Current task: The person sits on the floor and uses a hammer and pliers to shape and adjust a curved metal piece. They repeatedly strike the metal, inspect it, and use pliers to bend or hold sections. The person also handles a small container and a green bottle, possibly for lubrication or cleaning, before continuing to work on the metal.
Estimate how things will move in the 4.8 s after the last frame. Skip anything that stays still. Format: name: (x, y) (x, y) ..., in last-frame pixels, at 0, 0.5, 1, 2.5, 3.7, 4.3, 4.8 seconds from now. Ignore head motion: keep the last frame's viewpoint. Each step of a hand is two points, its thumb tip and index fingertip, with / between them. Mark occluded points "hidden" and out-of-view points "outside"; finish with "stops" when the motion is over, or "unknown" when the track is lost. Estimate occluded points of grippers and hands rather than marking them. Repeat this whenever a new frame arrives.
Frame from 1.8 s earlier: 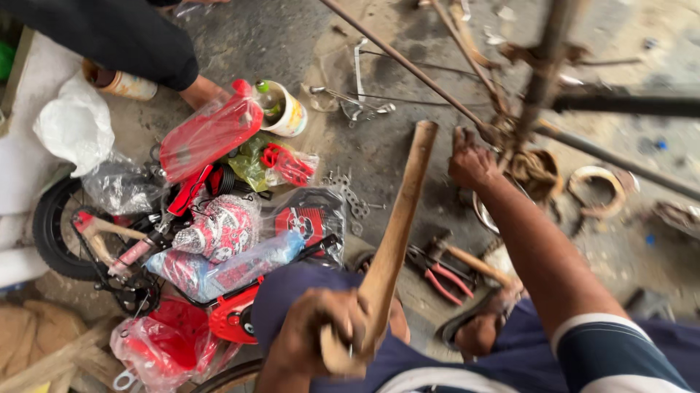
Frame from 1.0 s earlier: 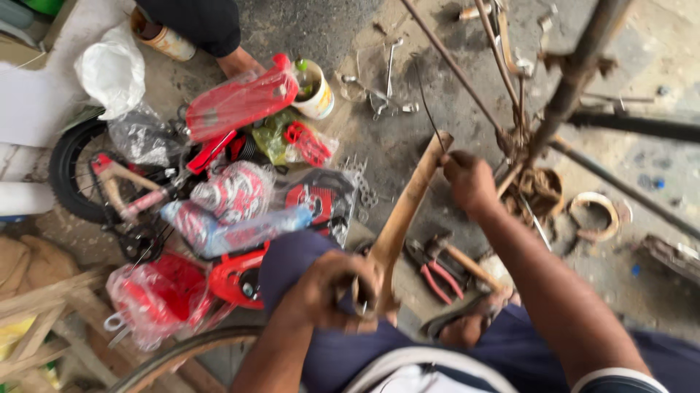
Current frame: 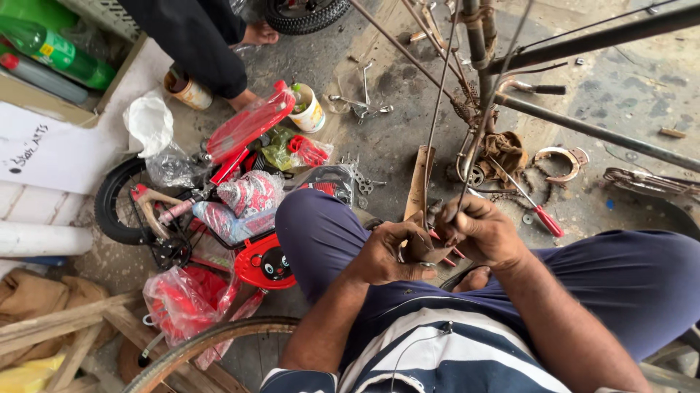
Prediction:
rusty curved metal mudguard: (417, 196) (429, 204) (422, 230) (388, 225) (389, 215) stops
U-shaped wire mudguard stay: (462, 126) (472, 150) (525, 151) (421, 209) (414, 215) (418, 204) (424, 209)
small bolt with washer: hidden hidden (415, 289) (403, 286) (402, 280) hidden hidden
left hand: (427, 274)/(427, 247) (433, 282)/(434, 254) (413, 301)/(411, 273) (411, 295)/(403, 264) (405, 281)/(403, 265) (411, 298)/(409, 274) (413, 298)/(414, 282)
right hand: (460, 220)/(449, 217) (497, 201)/(463, 161) (551, 154)/(481, 131) (433, 172)/(388, 196) (436, 192)/(394, 211) (430, 217)/(392, 215) (441, 230)/(399, 224)

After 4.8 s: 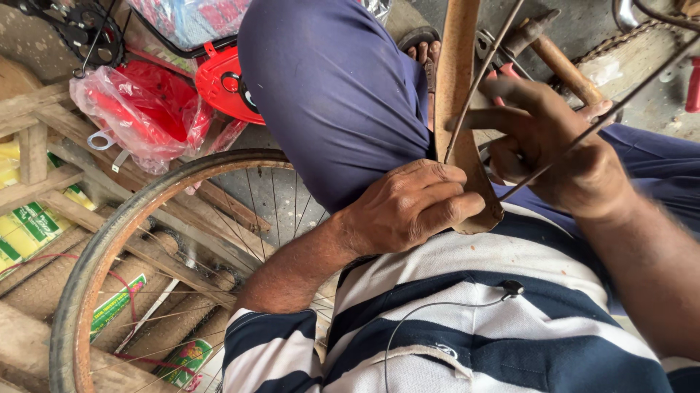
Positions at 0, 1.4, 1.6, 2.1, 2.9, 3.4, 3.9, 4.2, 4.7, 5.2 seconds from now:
rusty curved metal mudguard: (456, 60) outside outside outside outside stops
U-shaped wire mudguard stay: (552, 76) outside outside (535, 13) outside stops
small bolt with washer: hidden (605, 119) (593, 126) (658, 92) (622, 76) (617, 53) (620, 49) (619, 48) (611, 50) (603, 56)
left hand: (466, 213)/(479, 199) (598, 123)/(637, 86) (585, 128)/(636, 102) (536, 165)/(534, 164) (604, 104)/(641, 57) (608, 78)/(633, 32) (617, 45)/(615, 30) (605, 46)/(610, 28) (592, 64)/(596, 37) (590, 71)/(595, 44)
right hand: (593, 151)/(483, 91) (604, 127)/(624, 107) (587, 130)/(601, 117) (665, 102)/(693, 78) (620, 78)/(613, 70) (643, 59)/(631, 57) (624, 65)/(616, 53) (642, 55)/(652, 45) (613, 70)/(625, 49) (604, 70)/(620, 51)

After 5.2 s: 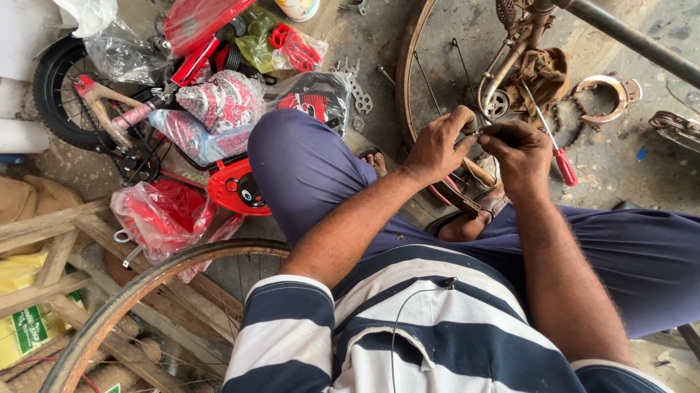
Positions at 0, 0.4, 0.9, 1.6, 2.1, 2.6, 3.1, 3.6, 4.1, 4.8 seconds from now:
small bolt with washer: (478, 131) (479, 139) (479, 134) (479, 131) (455, 135) hidden hidden hidden hidden hidden
small white and yellow tub: (299, 8) (299, 8) (299, 8) (299, 8) (299, 8) outside (371, 38) (376, 74) (364, 43) (373, 71)
small green-capped bottle: outside outside outside outside outside outside (374, 35) (382, 84) (359, 61) (317, 42)
left hand: (475, 140)/(469, 123) (474, 145)/(474, 131) (472, 147)/(473, 129) (468, 141)/(468, 121) (364, 62)/(361, 58) (304, 2)/outside (369, 70)/(368, 59) (379, 93)/(382, 76) (357, 59)/(352, 45) (321, 35)/(304, 23)
right hand: (482, 139)/(487, 128) (485, 142)/(483, 143) (486, 131)/(490, 157) (485, 123)/(483, 136) (462, 131)/(458, 135) (438, 153)/(443, 149) (447, 145)/(452, 143) (439, 143)/(441, 138) (411, 106)/(414, 102) (378, 98)/(380, 103)

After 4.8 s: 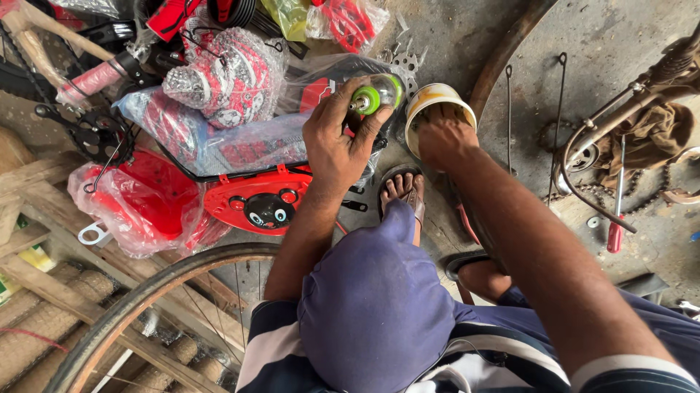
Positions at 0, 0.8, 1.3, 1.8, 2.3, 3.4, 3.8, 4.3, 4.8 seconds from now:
small bolt with washer: hidden hidden hidden hidden hidden hidden hidden (543, 274) outside
small white and yellow tub: (440, 120) (438, 117) (436, 118) (439, 124) (441, 124) (443, 125) outside (393, 32) (393, 32)
small green-capped bottle: (375, 96) (377, 95) (379, 99) (381, 103) (379, 103) (444, 110) outside (387, 21) (387, 21)
left hand: (388, 108)/(363, 78) (390, 110)/(365, 77) (392, 114)/(368, 82) (393, 119)/(370, 85) (393, 120)/(368, 87) (415, 112)/(407, 107) outside (292, 180)/(297, 158) outside/(578, 392)
right hand: (431, 141)/(429, 142) (421, 139)/(422, 140) (422, 138)/(426, 140) (424, 135)/(426, 120) (424, 127)/(426, 120) (510, 250)/(508, 236) (510, 256)/(513, 242) (550, 286)/(554, 274) (568, 391)/outside

